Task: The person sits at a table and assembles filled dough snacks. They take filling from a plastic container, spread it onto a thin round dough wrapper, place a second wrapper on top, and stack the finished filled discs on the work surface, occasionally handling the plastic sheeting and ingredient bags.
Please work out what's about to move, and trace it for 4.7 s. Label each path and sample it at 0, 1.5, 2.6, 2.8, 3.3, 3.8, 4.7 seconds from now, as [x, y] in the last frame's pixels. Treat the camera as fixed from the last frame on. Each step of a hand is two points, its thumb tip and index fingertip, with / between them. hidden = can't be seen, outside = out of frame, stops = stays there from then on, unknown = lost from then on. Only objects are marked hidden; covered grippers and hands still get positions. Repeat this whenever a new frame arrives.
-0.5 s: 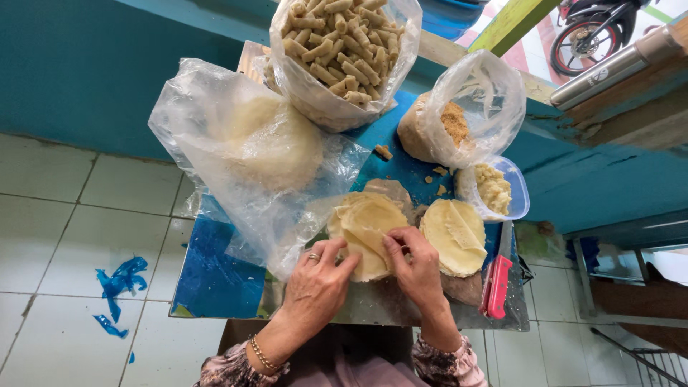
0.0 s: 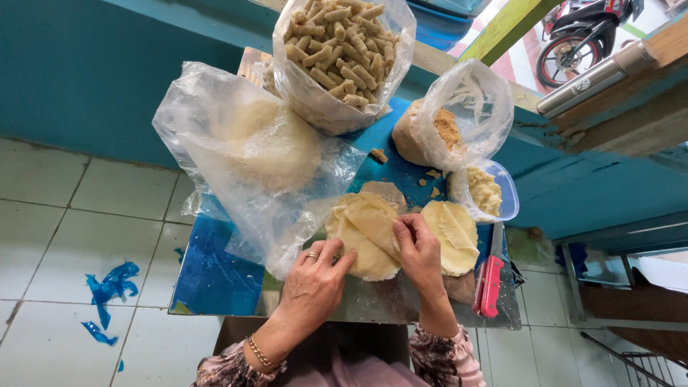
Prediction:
thin round creased dough wrapper: [372, 224] [398, 203] [448, 236] stops
thin round dough wrapper: hidden hidden [350, 240] [344, 246] [351, 250] [353, 252] [350, 272]
thin pale dough wrapper: hidden hidden [348, 242] [341, 248] [348, 252] [350, 254] [345, 273]
left hand: [339, 275]/[352, 252] [347, 281]/[362, 257] [338, 261]/[347, 262] [331, 258]/[336, 257] [339, 277]/[347, 292] [355, 283]/[346, 289] [348, 276]/[340, 268]
right hand: [397, 223]/[397, 223] [429, 183]/[431, 186] [358, 274]/[367, 260] [356, 265]/[363, 255] [348, 291]/[358, 276] [363, 283]/[365, 277] [361, 287]/[362, 281]

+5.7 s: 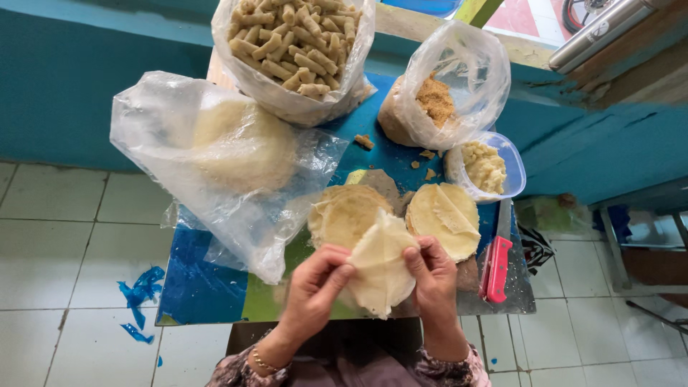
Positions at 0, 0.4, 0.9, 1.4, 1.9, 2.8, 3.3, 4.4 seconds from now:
thin round dough wrapper: [382, 263] [368, 265] [369, 274] [403, 244] [449, 213] stops
thin pale dough wrapper: [378, 266] [362, 267] [358, 279] [286, 246] [348, 268] [393, 275] [385, 260] [423, 261]
left hand: [350, 269]/[353, 267] [363, 257]/[354, 228] [366, 255]/[365, 248] [289, 227]/[294, 224] [347, 238]/[358, 237] [411, 258]/[420, 262] [397, 242]/[408, 244] [410, 238]/[421, 230]
right hand: [409, 251]/[405, 245] [391, 260]/[387, 252] [379, 263]/[378, 250] [417, 227]/[422, 223] [405, 230]/[397, 207] [434, 249]/[429, 238] [443, 223]/[446, 220] [450, 260]/[442, 239]

